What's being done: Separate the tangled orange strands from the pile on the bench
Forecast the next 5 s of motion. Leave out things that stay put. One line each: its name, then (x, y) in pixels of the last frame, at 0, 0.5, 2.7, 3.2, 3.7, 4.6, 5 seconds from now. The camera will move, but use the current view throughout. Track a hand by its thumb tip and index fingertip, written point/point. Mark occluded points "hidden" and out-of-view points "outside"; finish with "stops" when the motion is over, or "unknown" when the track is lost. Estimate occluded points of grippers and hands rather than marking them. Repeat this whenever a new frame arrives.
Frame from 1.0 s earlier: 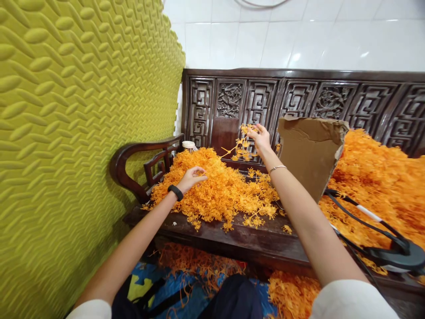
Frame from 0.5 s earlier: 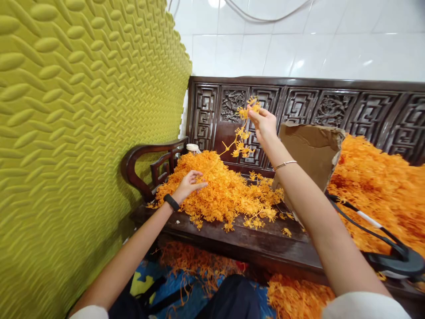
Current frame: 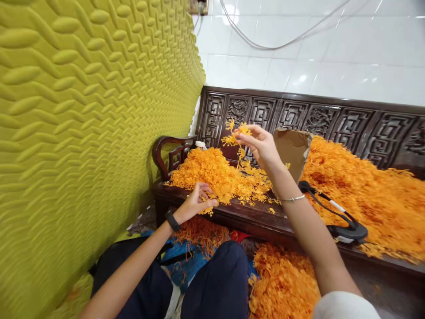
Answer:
orange plastic flower strand: (238, 151) (169, 284) (177, 260) (160, 272) (156, 259) (164, 299) (142, 271)
left hand: (216, 201)/(208, 188) (183, 260)/(180, 222) (185, 259)/(178, 261) (173, 253)/(167, 257) (159, 234)/(160, 236) (175, 274)/(178, 277) (145, 246)/(148, 240)
right hand: (240, 135)/(242, 131) (173, 251)/(174, 234) unknown

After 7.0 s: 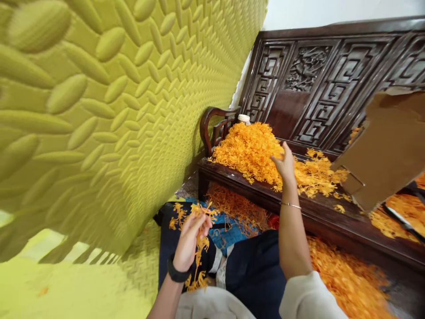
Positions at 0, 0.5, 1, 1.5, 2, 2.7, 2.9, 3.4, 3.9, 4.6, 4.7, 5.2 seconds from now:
orange plastic flower strand: (199, 237) (204, 237) (246, 254) (212, 252) (217, 242) (224, 249) (227, 246) (238, 248) (210, 238) (215, 238) (215, 238) (226, 247)
left hand: (205, 216)/(209, 215) (223, 236)/(216, 244) (258, 241)/(253, 262) (214, 229)/(218, 236) (215, 217)/(217, 216) (228, 230)/(228, 233) (237, 231)/(239, 238) (248, 238)/(246, 250) (210, 220)/(213, 216) (212, 219)/(219, 214) (209, 217)/(219, 213) (224, 222)/(229, 228)
right hand: (277, 151)/(282, 146) (216, 232)/(214, 223) (256, 230)/(256, 234) (354, 190)/(365, 192) (259, 193)/(256, 193) (229, 225)/(231, 228) (241, 222)/(241, 224) (283, 219)/(286, 222) (389, 195)/(395, 182) (238, 208)/(233, 210) (230, 220)/(224, 215) (232, 221)/(234, 226)

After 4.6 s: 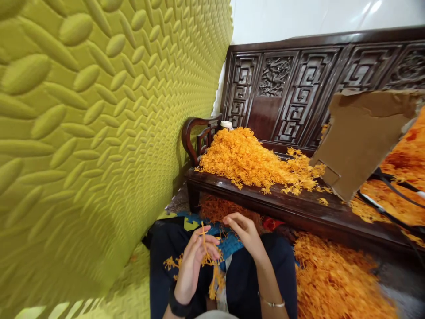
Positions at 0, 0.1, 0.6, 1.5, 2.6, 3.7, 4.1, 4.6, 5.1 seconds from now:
orange plastic flower strand: (207, 258) (207, 258) (220, 266) (214, 257) (212, 227) (237, 269) (240, 257) (224, 274) (209, 259)
left hand: (202, 237)/(209, 229) (199, 235)/(209, 228) (215, 238)/(222, 244) (198, 243)/(202, 231) (190, 223)/(198, 207) (232, 255)/(235, 280) (231, 244)/(235, 275) (207, 248)/(214, 270) (178, 233)/(196, 216)
right hand: (229, 219)/(225, 221) (221, 234)/(215, 229) (224, 235)/(227, 240) (250, 178)/(257, 165) (240, 230)/(231, 247) (237, 244)/(236, 238) (250, 233)/(251, 238) (375, 227)/(385, 235) (254, 163)/(257, 162)

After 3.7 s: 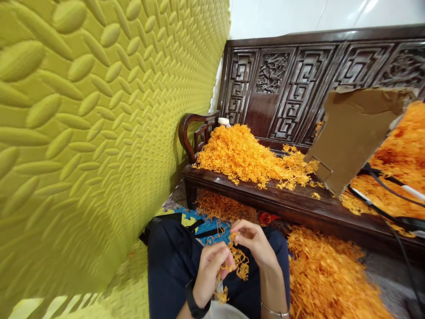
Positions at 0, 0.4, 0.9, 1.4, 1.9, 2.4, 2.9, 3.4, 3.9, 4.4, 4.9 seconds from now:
orange plastic flower strand: (233, 260) (236, 248) (220, 264) (206, 250) (203, 253) (210, 242) (226, 256) (224, 259) (223, 268) (224, 273) (219, 271)
left hand: (228, 246)/(231, 270) (227, 236)/(231, 265) (204, 240)/(211, 261) (175, 226)/(193, 211) (170, 219)/(187, 201) (210, 230)/(199, 210) (229, 250)/(215, 239) (224, 238)/(217, 241) (223, 246)/(214, 245) (223, 259)/(211, 257) (215, 267)/(203, 258)
right hand: (233, 237)/(232, 231) (246, 226)/(247, 231) (361, 217)/(370, 224) (251, 159)/(253, 158) (201, 248)/(202, 228) (206, 246)/(207, 245) (233, 236)/(230, 237) (224, 242)/(225, 237) (233, 247)/(229, 253) (235, 257)/(232, 261) (228, 276)/(228, 278)

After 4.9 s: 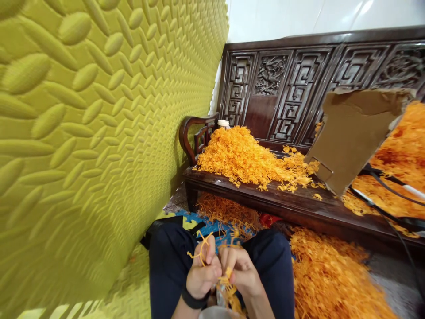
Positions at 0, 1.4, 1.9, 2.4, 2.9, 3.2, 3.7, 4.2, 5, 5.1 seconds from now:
orange plastic flower strand: (222, 276) (199, 245) (202, 246) (211, 248) (220, 253) (215, 265) (206, 267) (204, 243) (210, 255) (211, 255)
left hand: (219, 272)/(206, 263) (184, 236)/(183, 213) (220, 250)/(194, 209) (220, 243)/(207, 218) (227, 251)/(221, 234) (221, 255)/(214, 237) (203, 245)/(202, 231) (193, 225)/(188, 215) (224, 250)/(218, 232) (224, 246)/(219, 243)
right hand: (232, 281)/(232, 283) (209, 237)/(201, 218) (206, 240)/(206, 235) (213, 237)/(213, 227) (219, 244)/(223, 247) (227, 247)/(231, 252) (277, 231)/(265, 243) (253, 155)/(262, 146) (214, 235)/(221, 240) (215, 237)/(221, 241)

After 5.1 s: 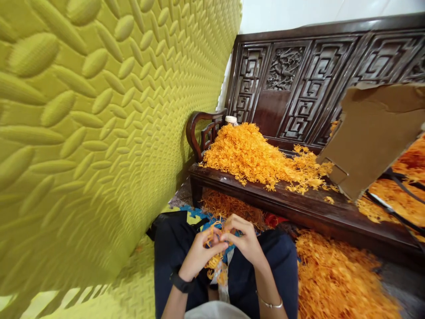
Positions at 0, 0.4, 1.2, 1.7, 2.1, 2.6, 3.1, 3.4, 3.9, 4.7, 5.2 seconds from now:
orange plastic flower strand: (215, 252) (219, 260) (219, 256) (203, 233) (199, 236) (205, 244) (212, 254) (212, 265) (214, 268) (209, 275) (215, 264)
left hand: (229, 243)/(224, 240) (229, 255)/(223, 258) (229, 256)/(225, 266) (203, 224)/(202, 226) (195, 222)/(196, 222) (208, 228)/(207, 222) (224, 241)/(223, 234) (231, 259)/(228, 266) (221, 273)/(224, 275) unknown
right hand: (220, 234)/(226, 238) (233, 239)/(236, 248) (240, 235)/(239, 251) (329, 234)/(348, 234) (254, 162)/(262, 154) (209, 219)/(209, 221) (220, 232)/(226, 236) (227, 252)/(233, 253) (231, 266)/(234, 269) (237, 271)/(236, 283) (231, 256)/(236, 264)

